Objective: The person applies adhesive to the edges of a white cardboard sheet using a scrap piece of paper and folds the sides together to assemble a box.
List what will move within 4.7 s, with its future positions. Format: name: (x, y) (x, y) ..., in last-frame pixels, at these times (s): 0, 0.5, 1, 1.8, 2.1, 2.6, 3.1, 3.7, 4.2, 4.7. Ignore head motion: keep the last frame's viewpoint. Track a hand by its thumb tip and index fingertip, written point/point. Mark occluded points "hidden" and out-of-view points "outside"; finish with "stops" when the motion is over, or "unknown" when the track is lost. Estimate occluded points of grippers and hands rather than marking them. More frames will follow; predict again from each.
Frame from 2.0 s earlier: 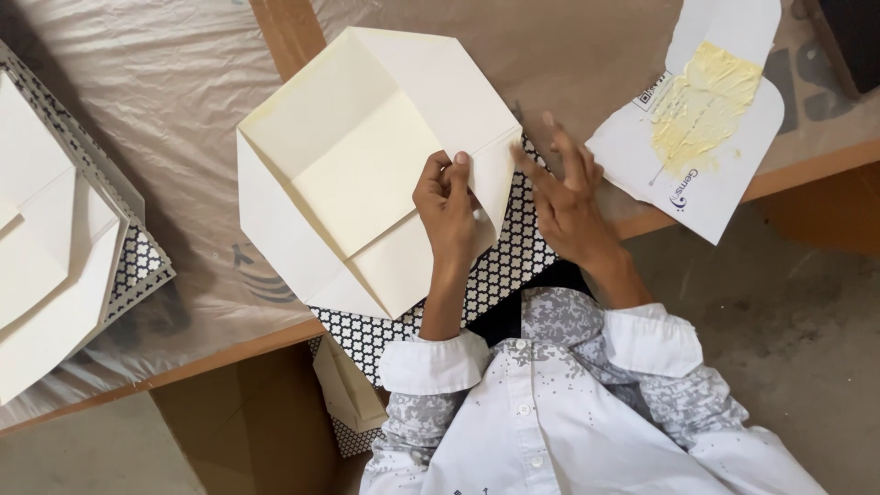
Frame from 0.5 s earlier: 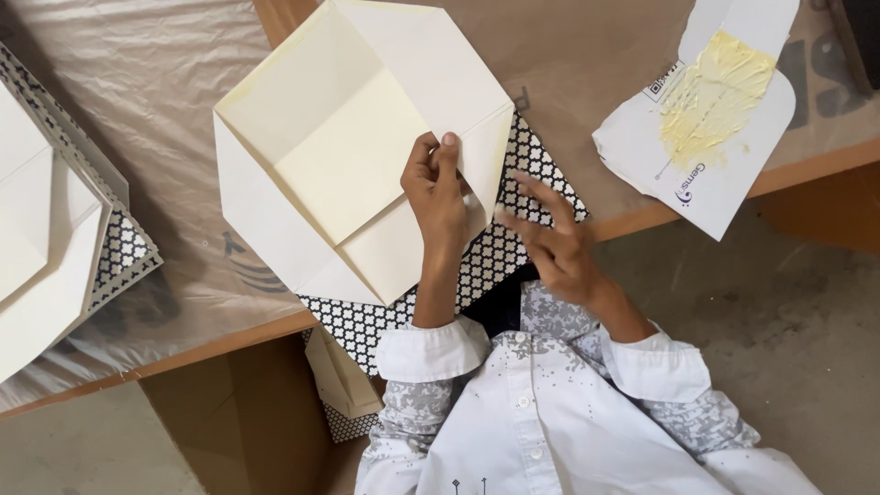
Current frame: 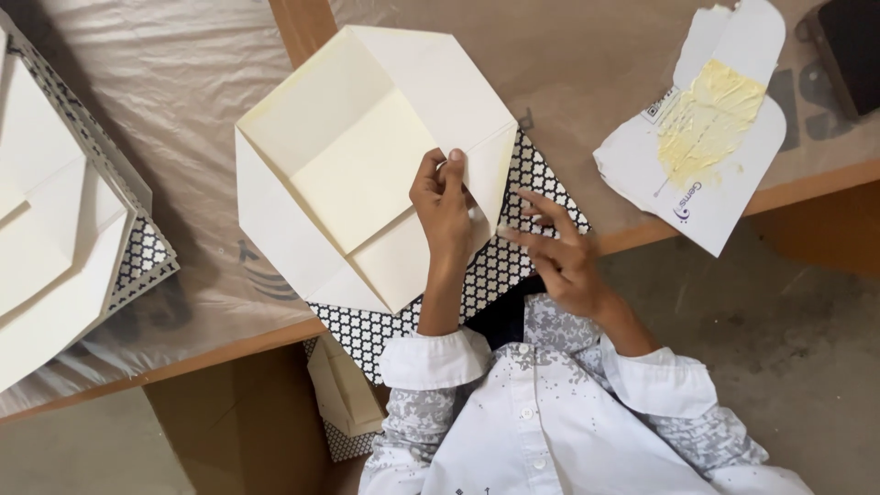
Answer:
cream cardboard box with black-and-white patterned lid: (381, 190) (387, 194) (396, 181) (401, 162) (397, 163) (398, 181) (409, 153) (405, 153) (405, 153) (398, 138)
left hand: (454, 150)/(465, 159) (463, 140)/(472, 146) (470, 119)/(482, 122) (470, 107)/(486, 108) (466, 102)/(482, 101) (481, 139)/(471, 129) (486, 187)/(468, 154) (501, 193)/(483, 170) (506, 206)/(482, 179) (308, 204)/(266, 202)
right hand: (534, 247)/(508, 223) (532, 171)/(556, 105) (531, 184)/(553, 118) (538, 226)/(543, 159) (551, 231)/(551, 163) (725, 216)/(647, 175) (867, 199)/outside outside/(809, 170) (850, 250)/(820, 221) (820, 184)/(845, 169)

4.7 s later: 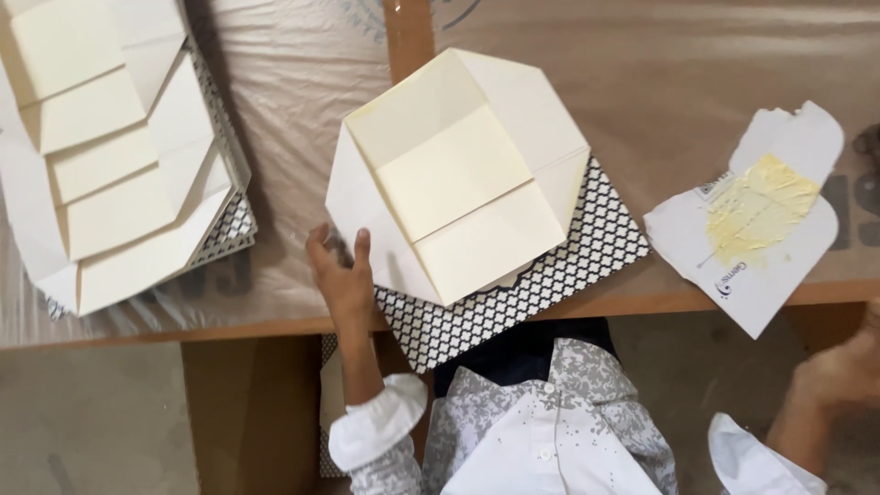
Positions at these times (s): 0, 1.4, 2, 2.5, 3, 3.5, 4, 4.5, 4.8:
cream cardboard box with black-and-white patterned lid: (461, 193) (397, 175) (395, 199) (418, 196) (427, 207) (437, 209) (435, 227) stops
left hand: (367, 234)/(329, 224) (382, 288)/(358, 279) (372, 311)/(377, 302) (426, 301)/(422, 281) (443, 313)/(430, 300) (513, 368)/(527, 366) (486, 316)/(500, 294) stops
right hand: (863, 320)/outside (789, 266)/(841, 240) (766, 259)/(783, 228) (763, 273)/(762, 249) (713, 278)/(699, 238) (513, 249)/(578, 178) (540, 226)/(548, 180) (544, 207)/(536, 171) (548, 207)/(533, 172)

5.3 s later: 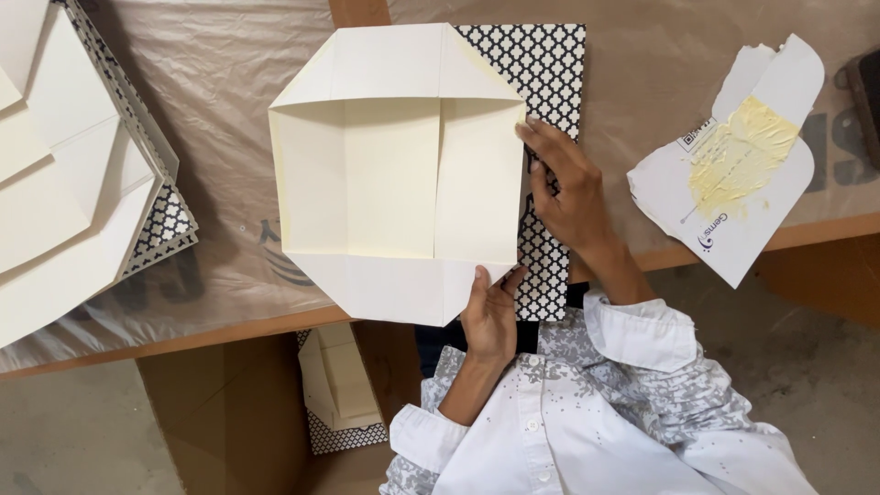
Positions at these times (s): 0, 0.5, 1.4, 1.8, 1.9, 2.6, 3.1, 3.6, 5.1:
cream cardboard box with black-and-white patterned lid: (413, 176) (413, 173) (415, 164) (416, 162) (416, 162) (419, 160) (418, 154) (412, 153) (422, 163)
left hand: (479, 269)/(488, 244) (474, 267)/(481, 240) (469, 265)/(478, 236) (468, 263)/(479, 236) (471, 262)/(478, 235) (475, 259)/(486, 235) (475, 257)/(482, 231) (471, 256)/(476, 229) (475, 255)/(485, 230)
right hand: (539, 165)/(523, 126) (538, 202)/(520, 169) (539, 262)/(509, 240) (541, 268)/(512, 253) (541, 272)/(524, 255) (559, 144)/(532, 112) (561, 162)/(520, 141) (550, 239)/(508, 229) (548, 247)/(517, 231)

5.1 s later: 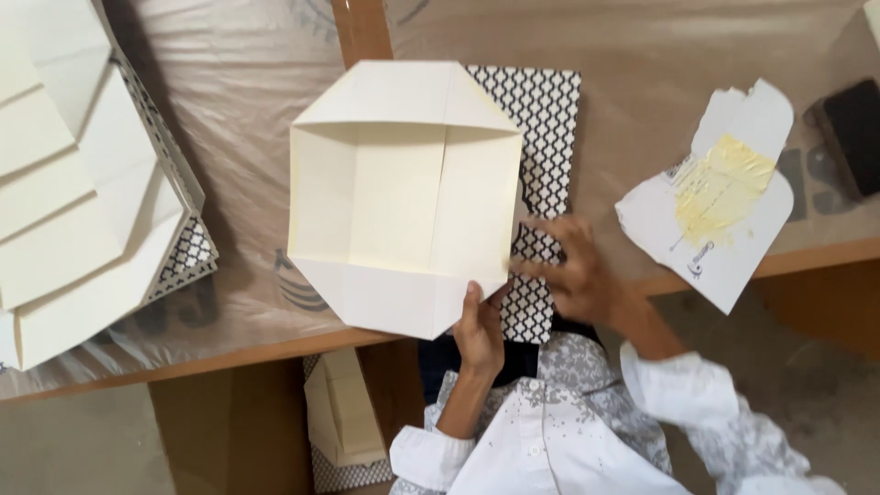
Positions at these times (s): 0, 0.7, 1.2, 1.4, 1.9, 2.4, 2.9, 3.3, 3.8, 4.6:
cream cardboard box with black-and-white patterned lid: (418, 198) (418, 190) (428, 181) (437, 186) (445, 186) (444, 188) (445, 188) (452, 187) (441, 189) (448, 174)
left hand: (471, 282)/(480, 259) (555, 283)/(577, 268) (460, 262)/(444, 240) (471, 257)/(459, 253) (488, 250)/(474, 252) (499, 265)/(477, 249) (495, 259)/(479, 248) (500, 253)/(483, 243) (488, 246)/(478, 246) (492, 239)/(487, 239)
right hand: (538, 273)/(507, 258) (690, 258)/(683, 203) (715, 234)/(732, 199) (746, 225)/(758, 189) (738, 208)/(734, 175) (753, 207)/(753, 175) (742, 212)/(743, 181) (730, 215)/(735, 187) (774, 239)/(766, 204) (570, 235)/(563, 202)

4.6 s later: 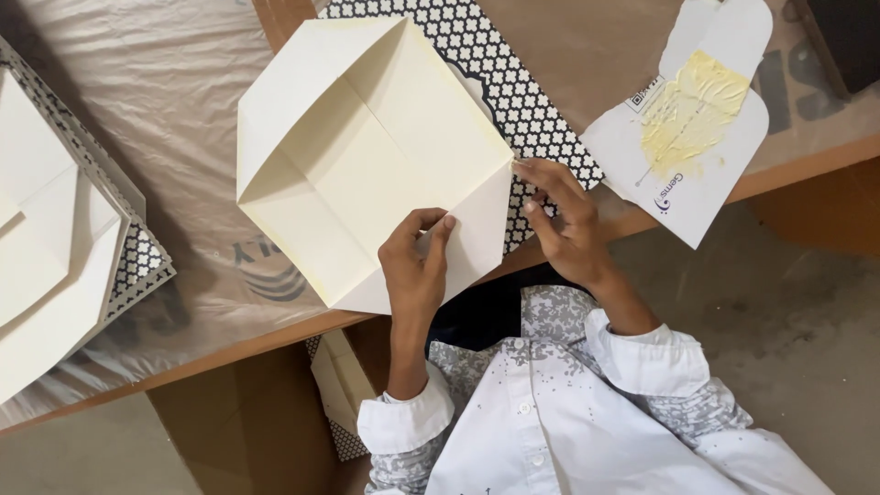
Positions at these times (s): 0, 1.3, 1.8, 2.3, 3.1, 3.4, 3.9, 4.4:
cream cardboard box with black-and-white patterned lid: (388, 154) (377, 142) (376, 146) (377, 130) (398, 122) (374, 152) (372, 169) (366, 165)
left hand: (447, 217)/(444, 217) (434, 216)/(432, 218) (435, 215)/(434, 218) (441, 183)/(439, 185) (484, 227)/(464, 240) (488, 213)/(489, 215) (487, 208)/(497, 208) (478, 202)/(492, 219)
right hand: (529, 202)/(516, 168) (525, 218)/(503, 195) (533, 246)/(494, 239) (551, 227)/(561, 190) (664, 171)/(689, 139) (707, 137)/(725, 91) (713, 136)/(704, 104) (573, 213)/(569, 172)

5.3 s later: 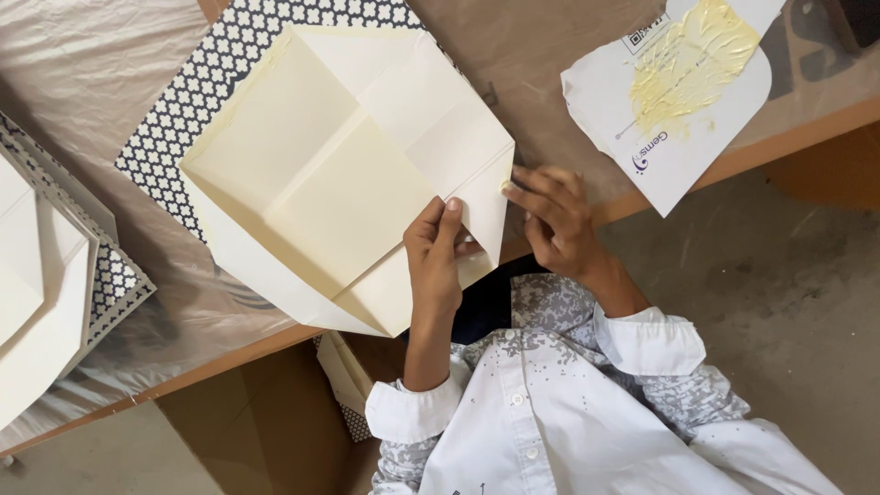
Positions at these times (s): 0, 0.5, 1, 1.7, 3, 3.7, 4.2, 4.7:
right hand: (533, 212)/(508, 188) (525, 252)/(508, 246) (542, 181)/(518, 167) (544, 169)/(516, 147) (532, 242)/(502, 232) (525, 245)/(497, 247) (526, 241)/(497, 254) (527, 238)/(500, 242)

